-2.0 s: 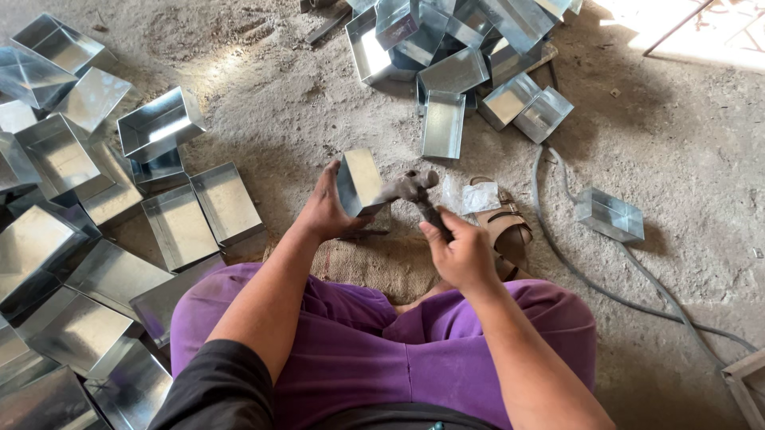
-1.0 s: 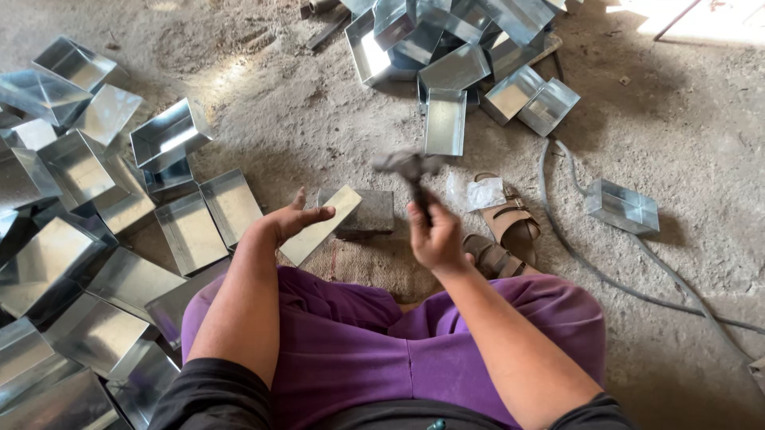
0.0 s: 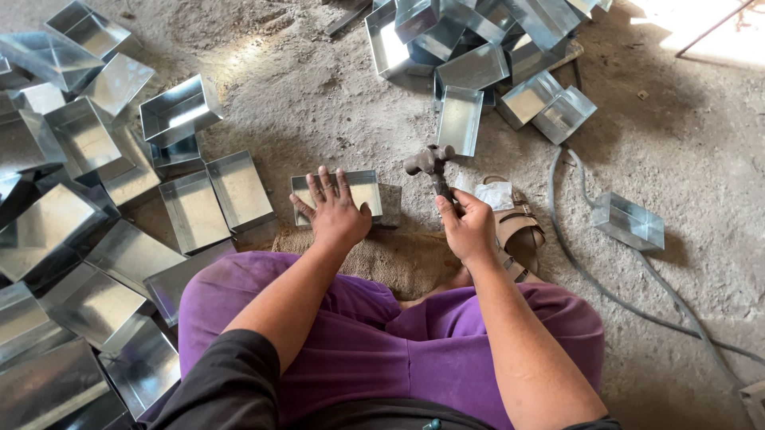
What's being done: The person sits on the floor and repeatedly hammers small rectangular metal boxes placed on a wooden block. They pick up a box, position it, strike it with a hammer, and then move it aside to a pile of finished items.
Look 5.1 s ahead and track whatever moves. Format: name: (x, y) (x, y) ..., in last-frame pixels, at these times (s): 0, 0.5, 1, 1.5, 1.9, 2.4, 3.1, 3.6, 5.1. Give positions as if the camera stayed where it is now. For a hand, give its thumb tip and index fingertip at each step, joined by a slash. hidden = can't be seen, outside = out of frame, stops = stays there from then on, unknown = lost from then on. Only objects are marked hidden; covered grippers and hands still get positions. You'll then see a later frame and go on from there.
ball-peen hammer: (443, 191) (458, 196) (434, 194) (424, 229) (427, 271) (410, 279) (431, 260) (439, 253) (412, 222)
small rectangular metal box: (337, 197) (349, 190) (340, 191) (337, 201) (370, 231) (519, 5) stops
small rectangular metal box: (185, 278) (185, 278) (185, 278) (185, 278) (185, 278) (185, 278) (185, 278) (217, 267) (340, 189)
left hand: (367, 205)/(340, 168) (363, 222)/(336, 162) (350, 225)/(336, 160) (341, 237)/(332, 170) (373, 274)/(403, 208) (349, 177)/(318, 131) (139, 273)/(116, 268) (228, 281)/(209, 247) (346, 225)/(343, 157)
right hand: (438, 199)/(437, 198) (449, 195)/(445, 196) (428, 204)/(429, 200) (415, 225)/(416, 234) (420, 264)/(423, 279) (421, 288)/(424, 282) (431, 284)/(425, 260) (432, 262)/(435, 230) (404, 222)/(410, 208)

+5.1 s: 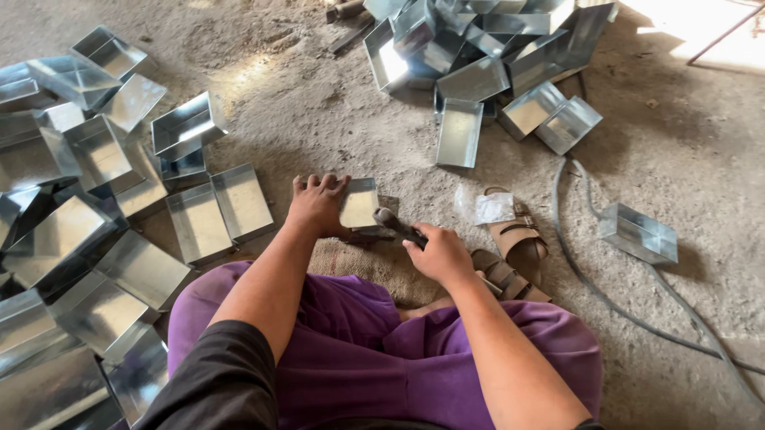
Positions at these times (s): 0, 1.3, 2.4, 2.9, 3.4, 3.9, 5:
ball-peen hammer: (414, 236) (424, 213) (411, 204) (559, 204) (437, 202) (456, 215) (403, 157)
small rectangular metal box: (344, 204) (343, 222) (358, 181) (332, 225) (334, 224) (349, 220) (382, 203)
left hand: (350, 240)/(347, 173) (355, 218)/(327, 170) (366, 221)/(330, 154) (340, 215)/(314, 182) (346, 227)/(321, 178) (341, 194)/(338, 194) (360, 205)/(358, 186)
right hand: (405, 237)/(412, 222) (424, 220)/(424, 227) (406, 211)/(410, 209) (558, 237)/(524, 200) (432, 203)/(431, 225) (445, 208)/(444, 222) (404, 191)/(409, 166)

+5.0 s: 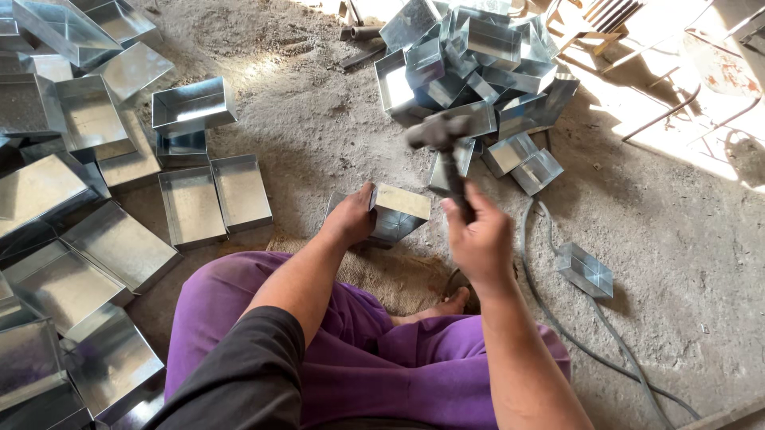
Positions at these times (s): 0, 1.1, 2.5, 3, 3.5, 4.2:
ball-peen hammer: (452, 173) (464, 235) (451, 234) (480, 221) (529, 214) (489, 220)
small rectangular metal box: (392, 213) (360, 218) (376, 192) (358, 210) (357, 209) (356, 216)
left hand: (370, 210)/(370, 193) (367, 212)/(360, 165) (353, 186)/(356, 172) (363, 201)/(369, 199) stops
right hand: (448, 203)/(454, 182) (455, 247)/(454, 238) (445, 247)/(453, 236) (468, 233)/(463, 230) (512, 231)/(512, 220) (474, 233)/(477, 224)

